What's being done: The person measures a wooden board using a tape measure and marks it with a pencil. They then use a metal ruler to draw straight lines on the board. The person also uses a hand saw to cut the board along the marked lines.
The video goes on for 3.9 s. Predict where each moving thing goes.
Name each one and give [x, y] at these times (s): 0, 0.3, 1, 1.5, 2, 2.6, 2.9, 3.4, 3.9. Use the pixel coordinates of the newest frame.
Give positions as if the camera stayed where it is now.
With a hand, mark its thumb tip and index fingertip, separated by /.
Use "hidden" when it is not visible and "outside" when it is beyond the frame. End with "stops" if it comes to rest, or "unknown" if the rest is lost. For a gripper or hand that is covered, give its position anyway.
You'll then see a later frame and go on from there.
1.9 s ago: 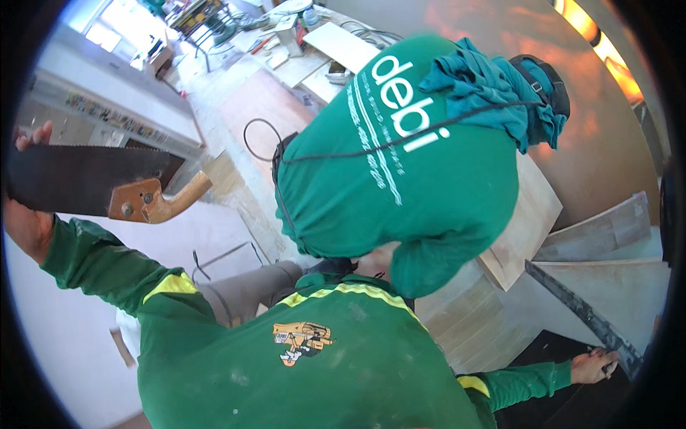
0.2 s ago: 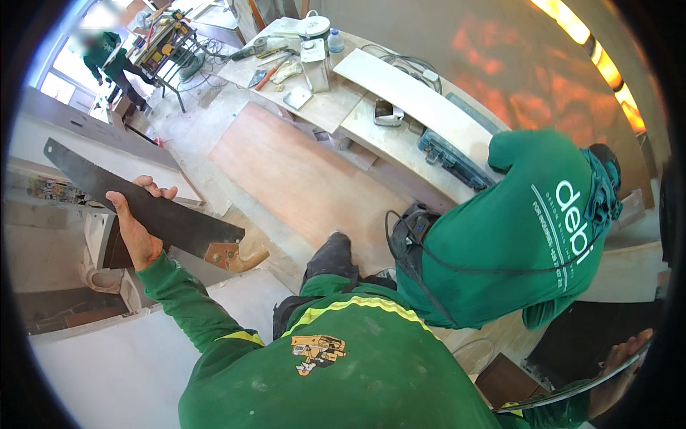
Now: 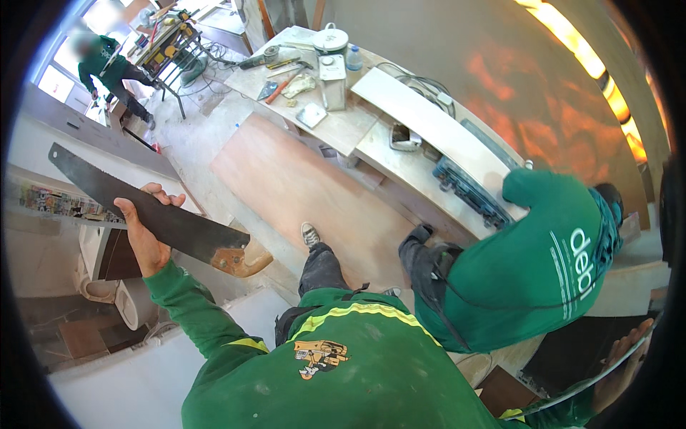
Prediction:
hand saw with wooden handle: [166, 221] [133, 171] [116, 187] [112, 150] [105, 121] [94, 96] [99, 87] [100, 77] [93, 82]
long metal ruler: [595, 378] [609, 299] [355, 11] outside [162, 4] [124, 25] [115, 31] [114, 32] [103, 41]
black and yellow pencil: hidden hidden hidden hidden outside [128, 15] [119, 27] [117, 31] [105, 36]
left hand: [118, 200]/[157, 188] [111, 164]/[143, 155] [110, 187]/[136, 177] [91, 159]/[112, 147] [97, 123]/[115, 117] [95, 89]/[111, 88] [99, 80]/[113, 81] [100, 70]/[112, 72] [93, 76]/[103, 76]

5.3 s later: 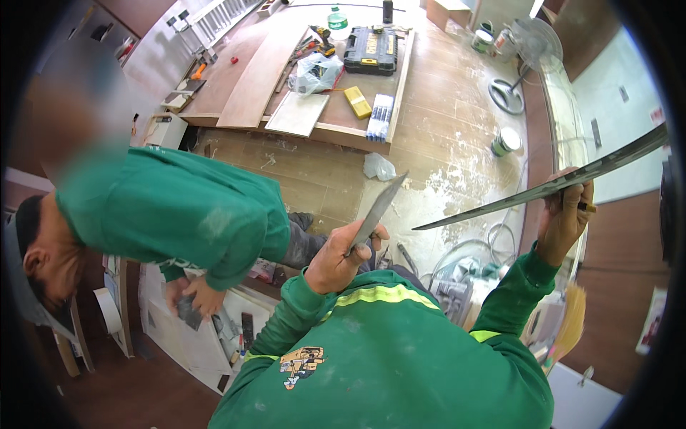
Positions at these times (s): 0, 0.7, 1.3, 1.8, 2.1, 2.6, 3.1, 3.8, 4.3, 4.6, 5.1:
hand saw with wooden handle: [371, 220] [218, 92] [185, 95] [169, 72] [179, 64] [177, 63] [214, 49] [227, 69] [234, 74] [240, 72] [244, 76]
long metal ruler: [557, 184] outside outside outside outside [232, 35] [171, 101] [137, 157] [167, 177] [157, 159] [142, 132]
black and yellow pencil: [585, 207] outside outside outside outside [221, 32] [149, 102] [116, 158] hidden hidden hidden
left hand: [372, 254]/[381, 232] [249, 114]/[273, 118] [185, 94]/[209, 96] [158, 52]/[179, 56] [171, 52]/[186, 58] [173, 49]/[185, 61] [218, 34]/[232, 47] [249, 65]/[247, 74] [237, 80]/[240, 75] [239, 75]/[248, 70] [246, 77]/[258, 72]
right hand: [579, 184]/[567, 174] outside outside outside outside [229, 26]/[234, 28] [159, 95]/[166, 100] [120, 157]/[125, 165] [139, 186]/[143, 188] unknown

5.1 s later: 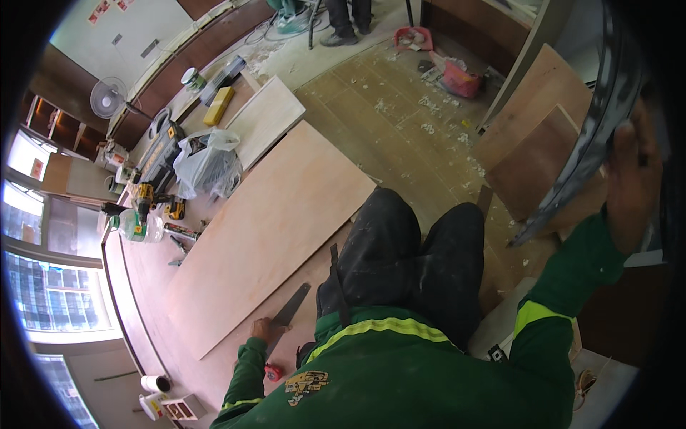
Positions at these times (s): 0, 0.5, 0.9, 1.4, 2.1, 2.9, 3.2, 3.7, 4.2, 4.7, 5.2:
long metal ruler: [595, 139] [615, 223] [605, 174] [489, 91] [369, 146] [418, 225] [417, 224] [416, 213] [417, 214] [410, 199] [410, 200]
black and yellow pencil: hidden hidden hidden hidden [350, 99] [471, 252] [470, 252] [476, 256] stops
long plywood board: [273, 231] [282, 223] [281, 214] [329, 216] [346, 240] stops
left hand: [288, 330]/[270, 322] [265, 168]/[256, 166] [263, 143]/[257, 160] [302, 134]/[292, 150] [375, 154]/[378, 162] [357, 145]/[325, 127] [344, 136]/[340, 137] [350, 131]/[350, 135] stops
right hand: [622, 120]/[618, 94] [648, 207]/[636, 177] [611, 198]/[595, 176] [510, 106]/[509, 114] [343, 112]/[357, 114] [454, 255]/[453, 246] [459, 253]/[456, 241] [460, 253]/[458, 246] stops

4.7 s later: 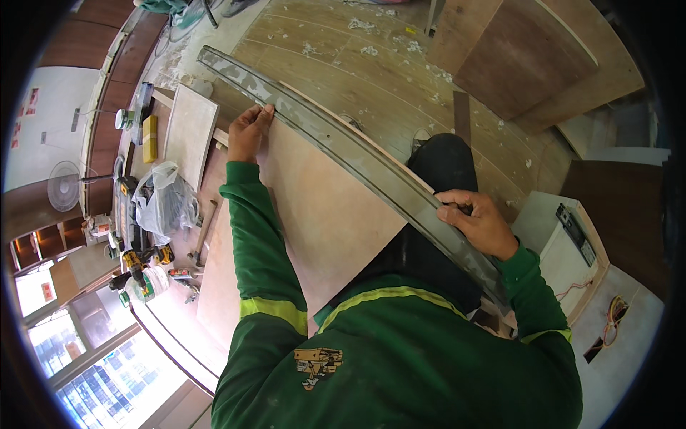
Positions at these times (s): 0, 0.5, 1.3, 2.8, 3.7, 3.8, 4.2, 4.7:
long metal ruler: [359, 161] [360, 161] [377, 176] [384, 182] [384, 179] [387, 181] [374, 166] [361, 154]
black and yellow pencil: [463, 208] [463, 208] [460, 207] [462, 206] [508, 165] [514, 143] [393, 107] [311, 85]
left hand: [269, 107]/[273, 108] [268, 109]/[272, 110] [269, 106]/[256, 99] [325, 155]/[274, 105] [328, 156]/[278, 105] [328, 156]/[278, 105] [332, 156]/[279, 106] [341, 159]/[283, 108]
right hand: [442, 213]/[437, 204] [442, 212]/[436, 203] [440, 213]/[432, 201] [441, 213]/[435, 202] [490, 147]/[479, 151] [500, 130]/[494, 122] [376, 113]/[371, 103] [305, 93]/[300, 82]

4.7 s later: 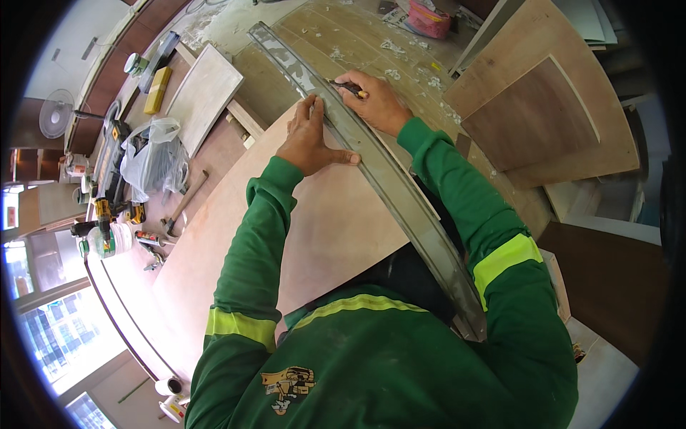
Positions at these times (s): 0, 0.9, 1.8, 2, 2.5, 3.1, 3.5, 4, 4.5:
long metal ruler: [375, 166] [382, 175] [411, 203] [403, 195] [343, 224] [171, 266] [161, 231] [173, 210] [174, 209]
black and yellow pencil: [349, 88] [339, 81] [468, 268] [453, 272] [432, 283] [463, 196] [442, 198] [450, 234] [455, 208]
left hand: [356, 165]/[314, 101] [353, 164]/[313, 100] [351, 157]/[310, 94] [352, 158]/[315, 103] [327, 232]/[324, 205] [194, 246]/[194, 235] [161, 231]/[161, 229] [169, 208]/[173, 201] [177, 201]/[182, 198]
right hand: [342, 93]/[340, 81] [338, 88]/[336, 80] [458, 265]/[462, 249] [445, 266]/[452, 253] [421, 277]/[427, 268] [439, 189]/[448, 164] [423, 202]/[431, 178] [452, 229]/[457, 206] [449, 201]/[455, 186]

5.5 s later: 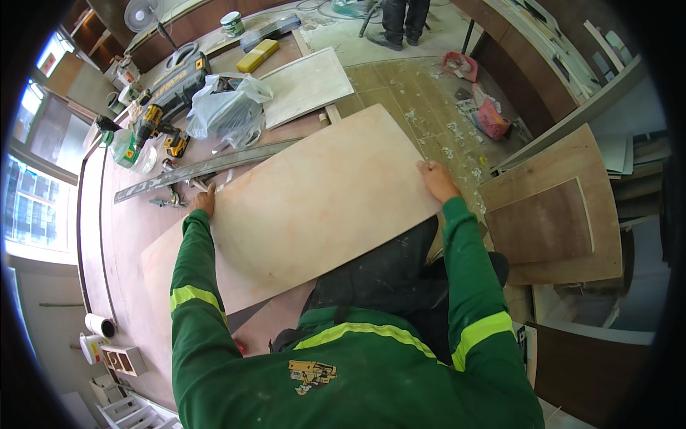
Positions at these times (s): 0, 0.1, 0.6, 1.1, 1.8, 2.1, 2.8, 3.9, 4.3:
hand saw with wooden handle: [244, 315] [244, 315] [244, 315] [244, 315] [244, 315] [244, 315] [244, 315] [233, 334] [188, 288]
long plywood board: [305, 209] [302, 202] [300, 219] [279, 223] [276, 207] stops
left hand: [212, 183]/[208, 198] [212, 177]/[206, 192] [216, 185]/[212, 186] [205, 293]/[188, 305] [208, 310]/[186, 306] [277, 276]/[254, 252] [277, 333]/[270, 328] [222, 354]/[213, 343] [190, 298]/[189, 292]
right hand: [418, 163]/[426, 173] [413, 156]/[420, 166] [413, 175]/[420, 184] [418, 175]/[429, 180] [413, 167]/[421, 167] [342, 212]/[347, 210] [339, 232]/[339, 229] [362, 220]/[360, 224] [342, 258]/[342, 243]

